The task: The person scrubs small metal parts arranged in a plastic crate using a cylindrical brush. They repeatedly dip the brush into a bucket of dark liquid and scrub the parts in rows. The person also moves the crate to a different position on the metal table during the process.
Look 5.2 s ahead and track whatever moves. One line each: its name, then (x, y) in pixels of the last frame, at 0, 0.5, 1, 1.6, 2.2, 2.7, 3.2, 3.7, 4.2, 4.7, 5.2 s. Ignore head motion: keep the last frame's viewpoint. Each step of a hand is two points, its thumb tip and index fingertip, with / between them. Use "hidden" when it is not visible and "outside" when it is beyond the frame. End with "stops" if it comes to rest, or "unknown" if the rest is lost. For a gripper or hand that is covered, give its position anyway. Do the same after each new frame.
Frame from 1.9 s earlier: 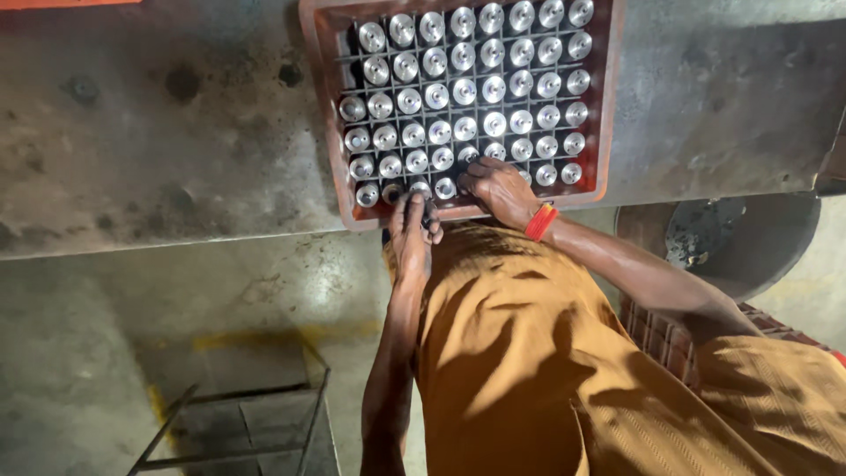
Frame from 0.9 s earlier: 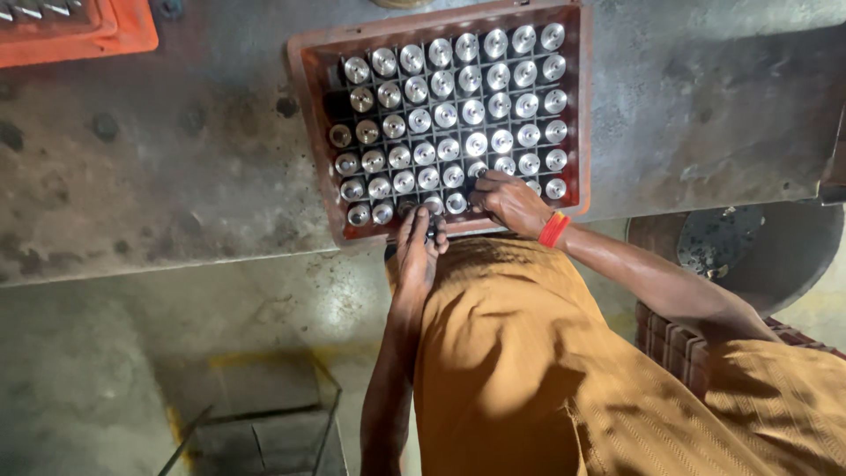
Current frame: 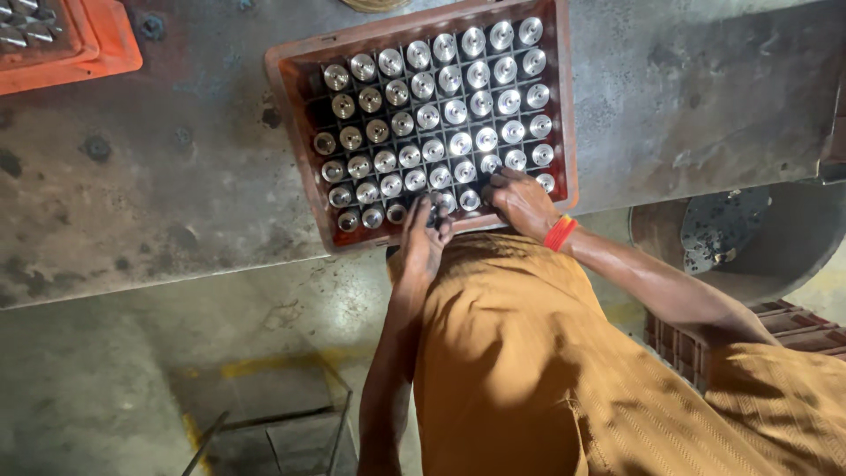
handful of small black caps: (434, 217) (461, 213) (450, 216) (452, 217) (466, 211) (399, 239) (340, 263) (326, 213) (313, 218) (330, 216) (399, 186)
left hand: (425, 201)/(437, 201) (456, 192)/(468, 185) (450, 194)/(466, 190) (440, 198)/(447, 193) (475, 208)/(470, 191) (392, 281)/(401, 272) (320, 247)/(326, 239) (304, 193)/(313, 185) (292, 202)/(302, 194) (306, 194)/(315, 187) (393, 175)/(415, 159)
right hand: (498, 203)/(491, 197) (508, 191)/(505, 179) (518, 200)/(515, 190) (556, 199)/(543, 185) (494, 213)/(481, 189) (409, 198)/(400, 187) (387, 202)/(383, 199) outside outside outside (372, 186)/(375, 182)

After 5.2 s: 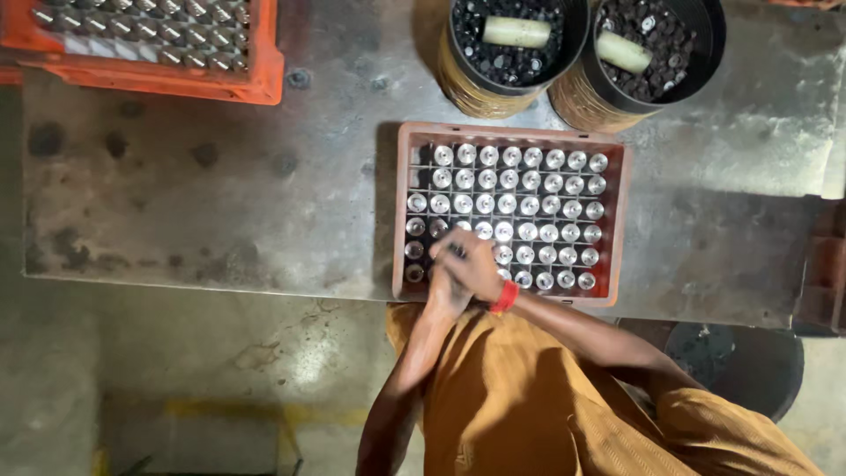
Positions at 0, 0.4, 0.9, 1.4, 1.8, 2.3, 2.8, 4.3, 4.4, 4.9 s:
handful of small black caps: (453, 253) (452, 273) (423, 280) (447, 279) (428, 271) (430, 261) (424, 265) (446, 281) (435, 282) (431, 283)
left hand: (446, 242)/(466, 234) (439, 241)/(456, 239) (405, 257)/(417, 272) (434, 250)/(448, 260) (411, 247)/(422, 256) (426, 237)/(436, 235) (412, 240)/(427, 245) (445, 258)/(448, 251) (428, 261)/(441, 256) (420, 259)/(429, 259)
right hand: (439, 247)/(439, 244) (446, 252)/(444, 244) (453, 237)/(441, 227) (447, 269)/(443, 253) (460, 207)/(453, 195) (448, 236)/(443, 211) (451, 182)/(443, 171) (457, 268)/(452, 257) (472, 257)/(468, 246) (470, 265)/(461, 254)

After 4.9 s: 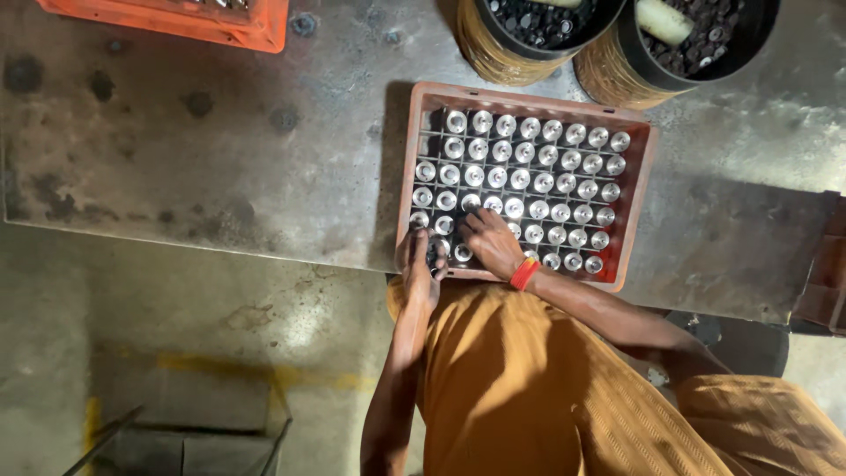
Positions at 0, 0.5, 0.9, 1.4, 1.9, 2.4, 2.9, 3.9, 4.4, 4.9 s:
handful of small black caps: (432, 257) (450, 254) (435, 250) (436, 246) (439, 245) (442, 248) (444, 246) (430, 255) (451, 266) (450, 262)
left hand: (423, 232)/(431, 232) (449, 227)/(453, 221) (428, 223)/(441, 219) (428, 223)/(441, 225) (432, 219)/(446, 209) (436, 227)/(449, 225) (441, 223)/(451, 219) (416, 230)/(432, 229) (446, 242)/(455, 243) (444, 239)/(453, 241)
right hand: (473, 240)/(465, 229) (472, 227)/(466, 218) (476, 217)/(467, 202) (481, 202)/(480, 190) (476, 194)/(473, 174) (491, 160)/(481, 143) (478, 162)/(469, 149) (489, 135)/(478, 124) (498, 237)/(496, 226) (486, 243)/(475, 229)

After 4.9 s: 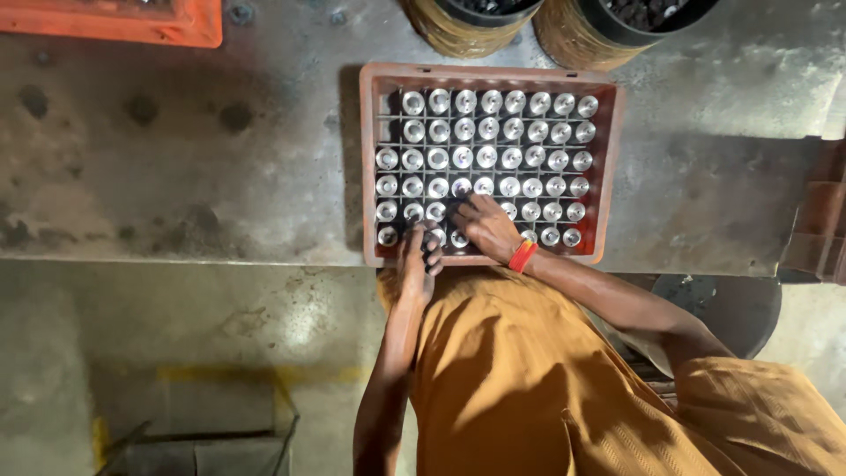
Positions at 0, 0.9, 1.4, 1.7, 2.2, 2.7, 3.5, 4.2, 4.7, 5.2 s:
handful of small black caps: (428, 249) (438, 256) (467, 250) (456, 243) (485, 246) (470, 243) (470, 249) (478, 247) (459, 252) (397, 239)
left hand: (420, 226)/(430, 226) (432, 232)/(440, 231) (471, 234)/(477, 224) (450, 226)/(455, 221) (487, 234)/(486, 214) (462, 226)/(471, 221) (470, 234)/(478, 228) (486, 236)/(487, 226) (466, 231)/(468, 227) (393, 220)/(396, 214)
right hand: (464, 225)/(452, 212) (487, 228)/(477, 217) (481, 242)/(474, 226) (509, 227)/(502, 215) (500, 231)/(499, 214) (518, 227)/(511, 216) (537, 231)/(530, 213) (565, 232)/(560, 212) (586, 197)/(592, 180) outside

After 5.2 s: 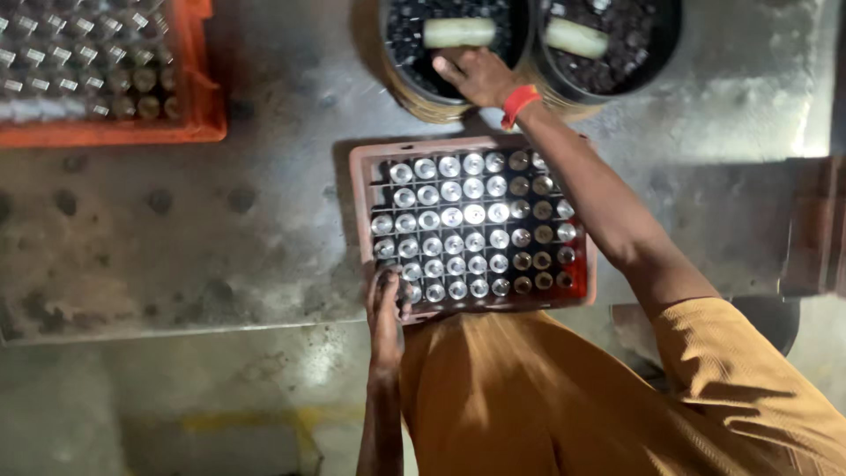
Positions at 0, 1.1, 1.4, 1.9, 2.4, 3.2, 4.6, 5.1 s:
handful of small black caps: (399, 294) (448, 290) (443, 279) (424, 293) (457, 289) (468, 292) (466, 280) (471, 285)
left hand: (394, 276)/(396, 269) (442, 268)/(457, 254) (434, 259)/(447, 257) (412, 271)/(424, 263) (454, 274)/(456, 259) (461, 273)/(467, 253) (458, 265)/(470, 260) (480, 271)/(486, 257)
right hand: (426, 59)/(431, 51) (431, 291)/(437, 281) (465, 252)/(461, 244) (465, 249)/(457, 238) (468, 268)/(462, 256) (477, 281)/(463, 275) (522, 249)/(523, 236) (507, 270)/(507, 245)

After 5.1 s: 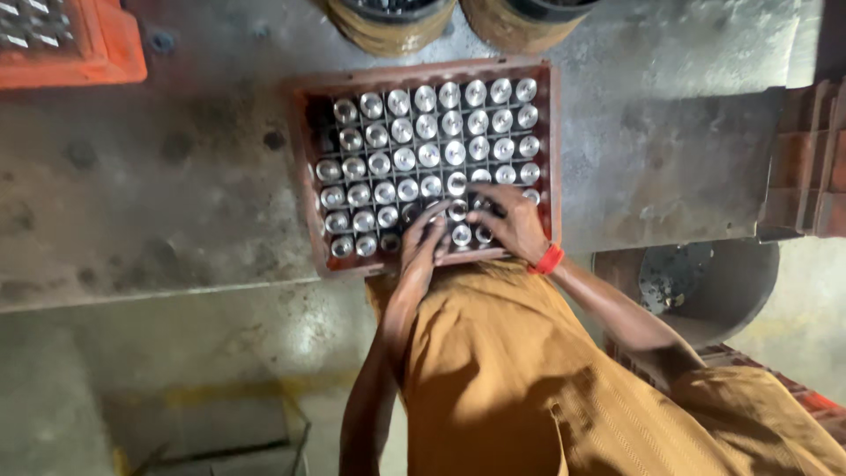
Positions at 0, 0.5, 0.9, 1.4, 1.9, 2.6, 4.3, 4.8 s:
handful of small black caps: (435, 238) (437, 242) (444, 244) (429, 247) (413, 214) hidden hidden hidden
left hand: (443, 222)/(450, 208) (427, 222)/(435, 222) (432, 211)/(453, 207) (404, 203)/(445, 198) (368, 199)/(432, 175) (384, 215)/(440, 203) (273, 245)/(324, 210) (288, 251)/(327, 222)
right hand: (471, 220)/(471, 193) (509, 191)/(498, 174) (484, 221)/(483, 196) (514, 197)/(516, 185) (518, 185)/(513, 174) (455, 207)/(448, 200) unknown

